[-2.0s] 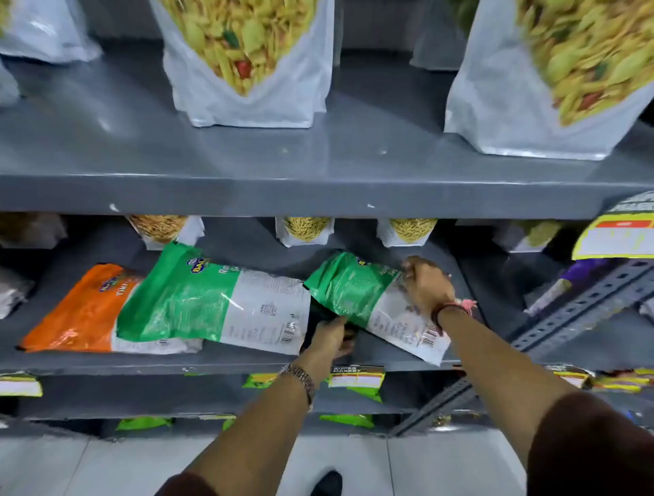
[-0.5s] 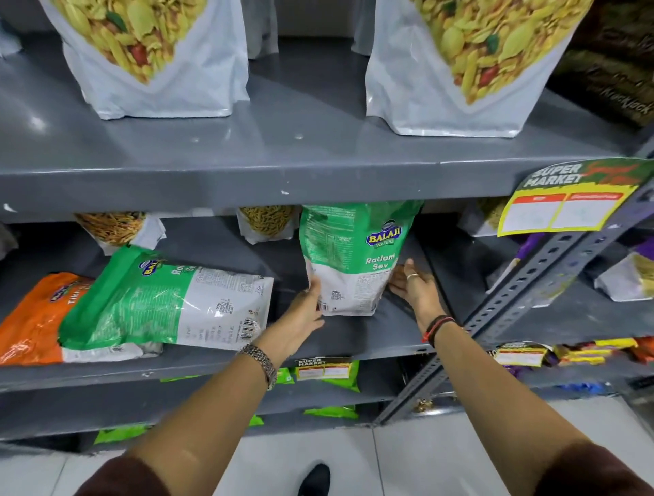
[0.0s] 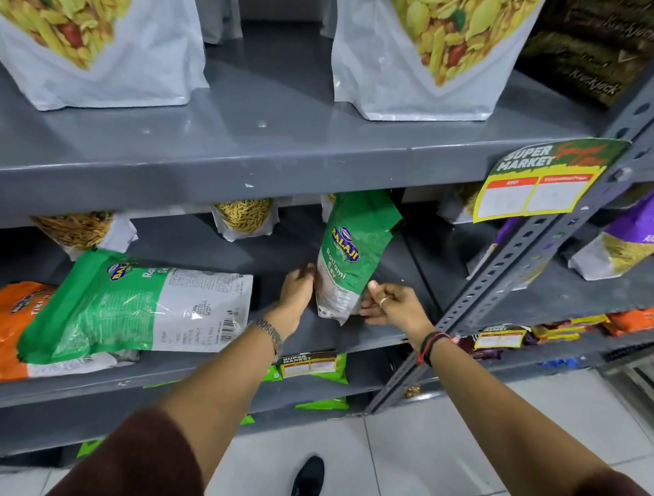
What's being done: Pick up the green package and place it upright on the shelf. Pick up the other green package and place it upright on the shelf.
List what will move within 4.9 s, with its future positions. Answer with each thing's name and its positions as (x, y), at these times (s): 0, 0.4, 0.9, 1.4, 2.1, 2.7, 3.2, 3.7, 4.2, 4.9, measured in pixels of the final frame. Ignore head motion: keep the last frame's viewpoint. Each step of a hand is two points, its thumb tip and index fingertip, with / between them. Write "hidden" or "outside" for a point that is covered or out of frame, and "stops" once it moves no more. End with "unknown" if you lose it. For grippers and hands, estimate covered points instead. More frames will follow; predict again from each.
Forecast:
green Balaji Ratlami Sev package: (349, 256) (349, 250) (364, 239) (387, 244) stops
green Balaji Ratlami Sev package: (143, 309) (143, 309) (143, 309) (143, 309) (149, 303) (198, 261) (215, 268) (208, 266) (220, 253) (244, 250)
left hand: (314, 266)/(316, 275) (346, 307)/(336, 296) (316, 250)/(335, 254) (269, 355)/(275, 349) (156, 327)/(177, 336) (159, 263)/(173, 255) (187, 291)/(201, 288) (182, 319)/(191, 309) (177, 270)/(210, 274) (102, 369)/(133, 371)
right hand: (370, 284)/(366, 297) (370, 227)/(351, 244) (412, 264)/(388, 266) (327, 305)/(315, 302) (207, 264)/(215, 274) (260, 280)/(248, 279) (248, 279)/(241, 298) (261, 253)/(258, 269) (280, 251)/(257, 261) (145, 288)/(142, 288)

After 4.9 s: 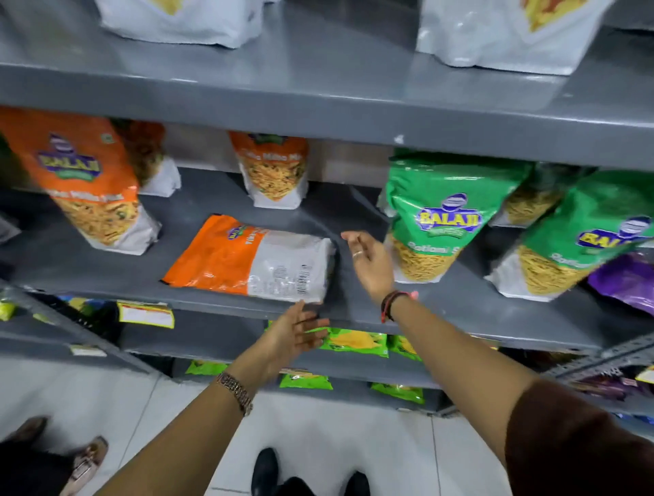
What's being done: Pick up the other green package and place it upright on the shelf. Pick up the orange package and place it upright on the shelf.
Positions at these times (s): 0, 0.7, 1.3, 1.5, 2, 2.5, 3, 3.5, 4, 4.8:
orange Balaji Tikha Mitha Mix package: (250, 262) (226, 238) (243, 210) (250, 211) (245, 215) (250, 215) (269, 207) (276, 206) stops
orange Balaji Tikha Mitha Mix package: (84, 182) (84, 182) (84, 182) (84, 182) (84, 182) (84, 182) (84, 182) (84, 182) (103, 190) (98, 198)
left hand: (303, 302)/(318, 311) (204, 262)/(209, 258) (197, 202)/(210, 211) (217, 239)/(232, 252) (228, 212)/(247, 230) (222, 241)/(245, 252) (219, 211)/(244, 223) (111, 265)/(111, 271) (90, 231)/(91, 203) (126, 267)/(116, 262)
right hand: (351, 241)/(341, 241) (287, 227)/(279, 228) (307, 209)/(290, 219) (299, 216)/(287, 233) (250, 258)/(242, 269) (284, 197)/(265, 215) (304, 236)/(297, 244) (188, 260)/(195, 256) (93, 232)/(137, 214) (240, 270)/(249, 276)

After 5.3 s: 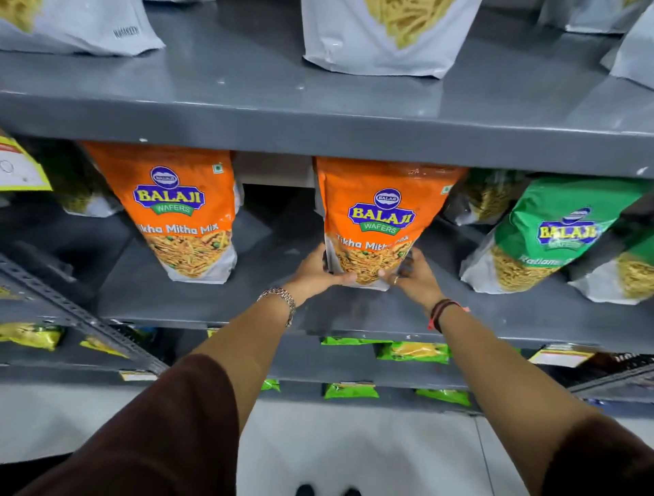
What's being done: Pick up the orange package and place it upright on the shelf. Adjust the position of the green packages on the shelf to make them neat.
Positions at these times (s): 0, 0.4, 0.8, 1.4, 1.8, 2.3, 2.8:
green Balaji Ratlami Sev package: (547, 237) (547, 237) (547, 237) (547, 237) (537, 234) (538, 238) (525, 241)
orange Balaji Tikha Mitha Mix package: (378, 222) (359, 224) (351, 227) stops
left hand: (362, 276)/(341, 246) (339, 277)/(319, 249) (325, 300)/(321, 300) (514, 286)/(470, 252) (562, 274)/(495, 245) (532, 286)/(482, 265) (622, 309)/(590, 290)
right hand: (379, 273)/(397, 251) (360, 277)/(382, 255) (438, 295)/(443, 294) (543, 286)/(555, 255) (537, 288)/(540, 261) (554, 296)/(561, 276) outside

